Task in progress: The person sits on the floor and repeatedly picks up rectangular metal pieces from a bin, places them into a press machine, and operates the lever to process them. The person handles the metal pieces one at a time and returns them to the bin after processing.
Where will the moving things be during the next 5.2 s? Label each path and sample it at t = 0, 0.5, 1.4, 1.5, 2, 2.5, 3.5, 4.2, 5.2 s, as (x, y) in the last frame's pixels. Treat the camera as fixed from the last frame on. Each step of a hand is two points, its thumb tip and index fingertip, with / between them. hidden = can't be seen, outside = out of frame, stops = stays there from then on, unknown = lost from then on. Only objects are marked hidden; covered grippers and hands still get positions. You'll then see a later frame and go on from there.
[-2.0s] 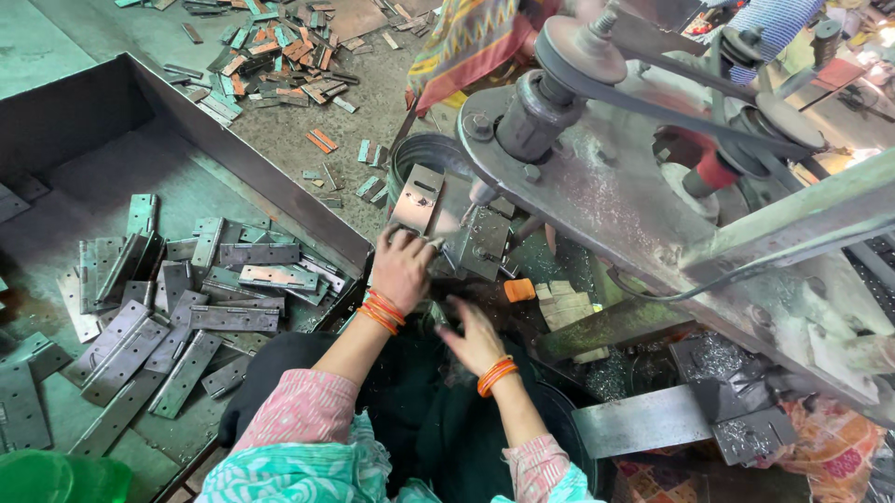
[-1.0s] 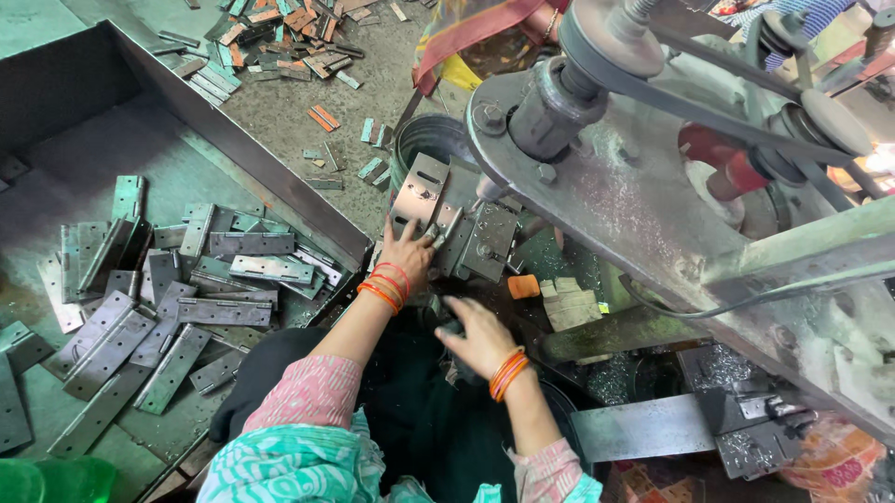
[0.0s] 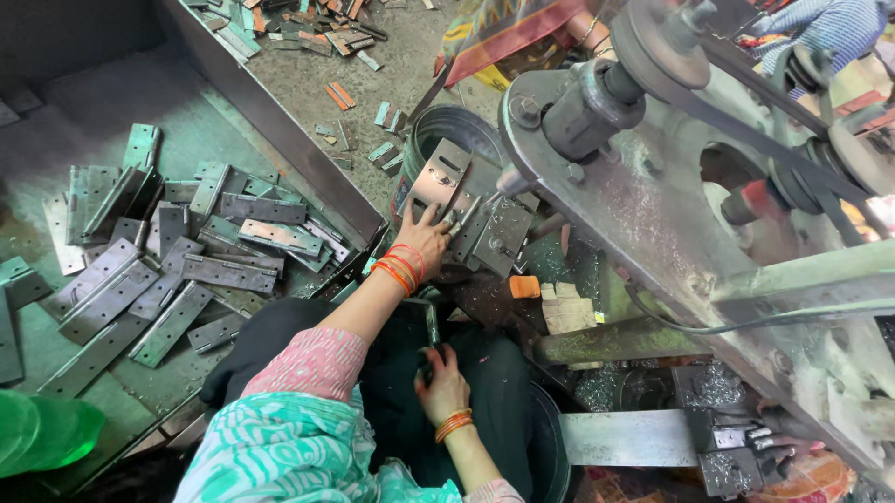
machine crank lever: (431, 349) (435, 346) (432, 351) (438, 342) (432, 352) (449, 311) (435, 309) (441, 325) (441, 327)
steel hinge: (464, 217) (470, 207) (473, 200) (476, 197) (479, 191) hidden hidden hidden hidden
steel hinge: (171, 323) (171, 323) (171, 323) (171, 323) (171, 323) (171, 323) (173, 318) (470, 211) (472, 211)
left hand: (436, 253)/(448, 232) (449, 239)/(451, 227) (455, 240)/(454, 231) (455, 244)/(454, 232) (462, 229)/(460, 216) (344, 244)/(340, 217) (167, 322)/(153, 290) (438, 220)/(455, 186) (446, 249)/(451, 232)
right hand: (419, 377)/(424, 349) (426, 375)/(431, 344) (418, 382)/(422, 352) (426, 374)/(429, 343) (416, 383)/(422, 356) (447, 330)/(454, 311) (440, 339)/(447, 315) (433, 351)/(441, 321) (435, 355)/(440, 332)

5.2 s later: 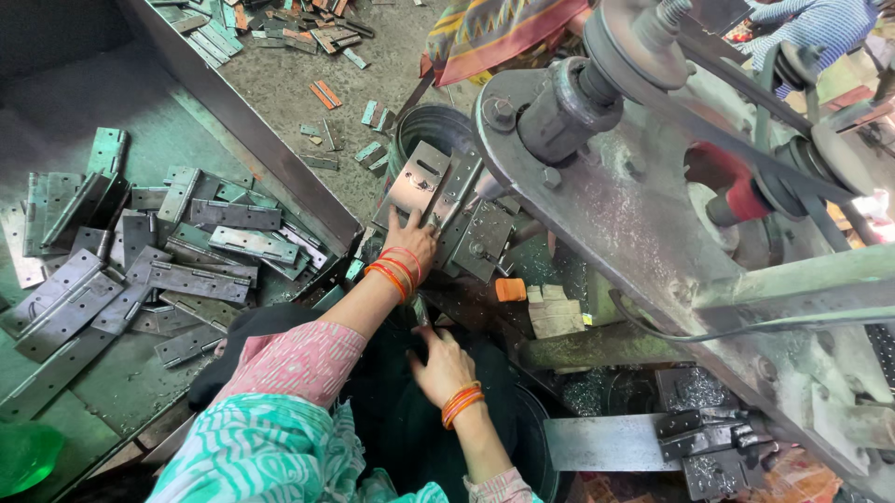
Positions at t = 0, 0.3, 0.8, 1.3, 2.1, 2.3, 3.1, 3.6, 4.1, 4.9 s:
machine crank lever: (421, 330) (411, 348) (416, 347) (415, 339) (418, 324) (415, 343) (426, 311) (422, 320) (431, 323) (446, 331)
steel hinge: (450, 212) (448, 210) (446, 204) (442, 207) (449, 193) (452, 190) (483, 213) (474, 217) (468, 214) (475, 253)
left hand: (426, 251)/(432, 234) (427, 252)/(429, 239) (434, 235)/(432, 228) (434, 234)/(431, 229) (437, 234)/(436, 219) (442, 227)/(439, 211) (430, 236)/(421, 226) (396, 223)/(415, 205) (436, 228)/(439, 208) (429, 251)/(436, 228)
right hand: (413, 359)/(419, 335) (396, 384)/(400, 357) (405, 372)/(406, 349) (403, 366)/(408, 340) (411, 350)/(420, 323) (404, 375)/(410, 350) (411, 345)/(417, 328) (398, 362)/(410, 332) (411, 359)/(422, 334) (460, 310)/(480, 284)

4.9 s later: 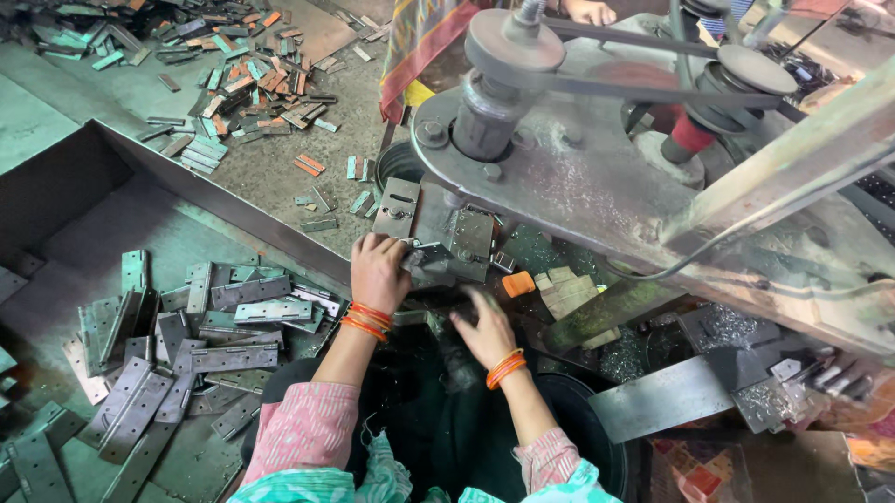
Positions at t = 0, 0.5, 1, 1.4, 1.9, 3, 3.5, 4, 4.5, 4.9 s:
machine crank lever: (447, 335) (447, 335) (441, 329) (429, 369) (425, 355) (426, 367) (429, 351) (430, 346) (421, 338) (411, 332)
steel hinge: (427, 254) (440, 255) (421, 240) (425, 239) (421, 233) (428, 220) (428, 210) (427, 205) hidden hidden
steel hinge: (235, 358) (235, 358) (235, 358) (235, 358) (235, 358) (235, 358) (235, 358) (235, 358) (235, 358) (204, 364)
left hand: (406, 269)/(406, 246) (395, 243)/(389, 229) (415, 287)/(413, 265) (411, 279)/(415, 258) (411, 261)/(411, 255) (420, 256)/(418, 249) (422, 248)/(419, 232) (418, 258)/(411, 248) (241, 378)/(234, 346) (213, 391)/(225, 357)
right hand: (453, 314)/(465, 284) (467, 276)/(467, 264) (437, 309)/(438, 290) (424, 398)/(424, 368) (421, 389)/(421, 358) (420, 401)/(418, 375) (426, 386)/(428, 359) (428, 382)/(428, 356) (418, 357)/(424, 333) (406, 361)/(412, 339)

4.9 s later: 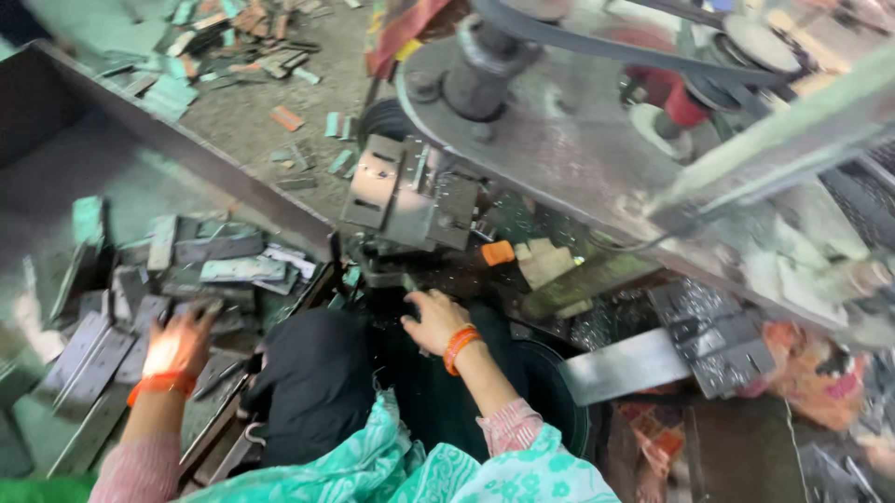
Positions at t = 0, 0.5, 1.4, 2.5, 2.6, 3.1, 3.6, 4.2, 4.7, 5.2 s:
machine crank lever: (410, 293) (415, 286) (423, 294) (420, 317) (420, 316) (417, 320) (417, 327) (419, 332) (418, 302) (418, 330)
steel hinge: (196, 313) (198, 315) (289, 244) (421, 192) (421, 192) (416, 184) (418, 191) (413, 195) stops
left hand: (202, 342)/(215, 309) (186, 331)/(182, 323) (274, 247)/(261, 201) (404, 250)/(415, 229) (403, 247)/(415, 224) (404, 241)/(409, 229) (409, 236)/(410, 232) (411, 236)/(407, 235) (412, 234)/(410, 231) (413, 227)/(411, 225)
right hand: (404, 321)/(410, 300) (408, 317)/(413, 296) (418, 321)/(422, 300) (412, 346)/(414, 319) (414, 349)/(416, 321) (415, 346)/(417, 321) (412, 349)/(412, 332) (412, 360)/(414, 334) (421, 327)/(426, 300) (413, 357)/(416, 330)

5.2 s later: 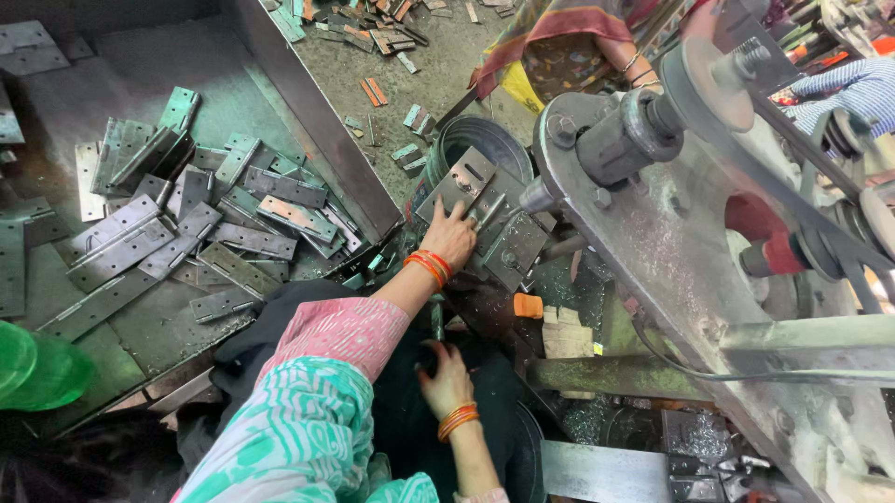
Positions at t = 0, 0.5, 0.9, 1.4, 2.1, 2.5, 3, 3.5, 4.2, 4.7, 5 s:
machine crank lever: (435, 341) (427, 349) (448, 321) (432, 345) (449, 321) (449, 323) (469, 325) (463, 341) (464, 313) (434, 351) (441, 332)
steel hinge: (488, 212) (498, 205) (501, 196) (504, 190) (484, 228) (483, 228) (487, 233) (525, 253) (477, 227) (486, 225) (486, 220)
left hand: (468, 240)/(465, 237) (477, 236)/(474, 232) (484, 226)/(485, 208) (484, 222)/(482, 213) (449, 271)/(452, 259) (458, 268)/(456, 258) (458, 256)/(473, 234) (490, 226)/(503, 214) (453, 271)/(463, 241) (461, 262)/(468, 235) (463, 249)/(463, 241)
right hand: (421, 365)/(433, 339) (407, 372)/(415, 350) (442, 342)/(454, 317) (414, 374)/(423, 348) (435, 343)/(446, 319) (437, 343)/(454, 321) (474, 312)/(493, 289) (539, 282)/(552, 279) (460, 307)/(473, 283) (416, 383)/(424, 352) (428, 366)/(437, 336)

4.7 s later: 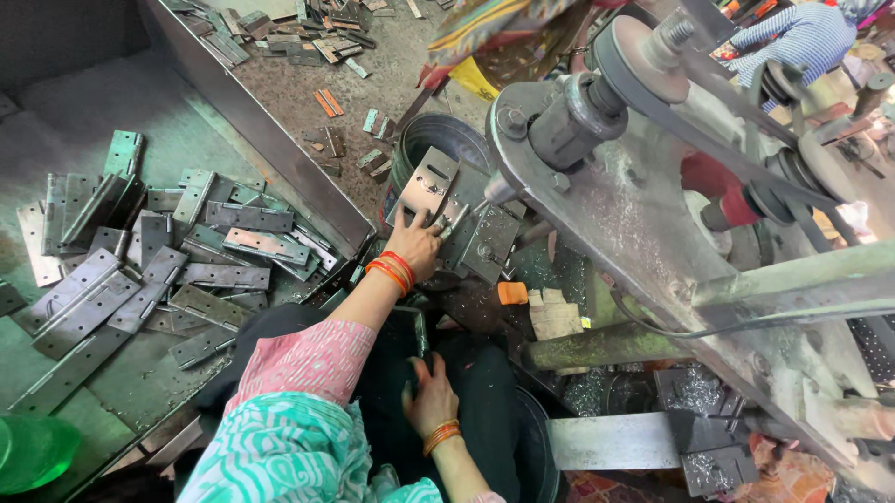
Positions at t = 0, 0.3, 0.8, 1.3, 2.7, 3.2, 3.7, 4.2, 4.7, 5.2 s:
machine crank lever: (421, 355) (425, 335) (425, 342) (419, 354) (425, 330) (416, 351) (427, 326) stops
steel hinge: (454, 224) (453, 218) (457, 213) (456, 209) (466, 188) (465, 185) hidden hidden hidden hidden
steel hinge: (210, 307) (210, 307) (210, 307) (210, 307) (210, 307) (210, 307) (210, 307) (218, 307) (337, 222) (451, 219)
left hand: (435, 263)/(438, 236) (436, 251)/(435, 242) (439, 244)/(437, 237) (440, 240)/(438, 235) (453, 221)/(451, 201) (449, 225)/(449, 210) (259, 289)/(272, 274) (214, 318)/(234, 296) (343, 234)/(328, 197) (441, 273)/(440, 237)
right hand: (407, 389)/(411, 358) (416, 371)/(421, 341) (412, 372)/(419, 347) (405, 383)/(410, 354) (416, 360)/(427, 328) (402, 382)/(407, 355) (422, 343)/(430, 318) (418, 345)/(425, 320) (416, 350)/(423, 324) (413, 353)/(420, 326)

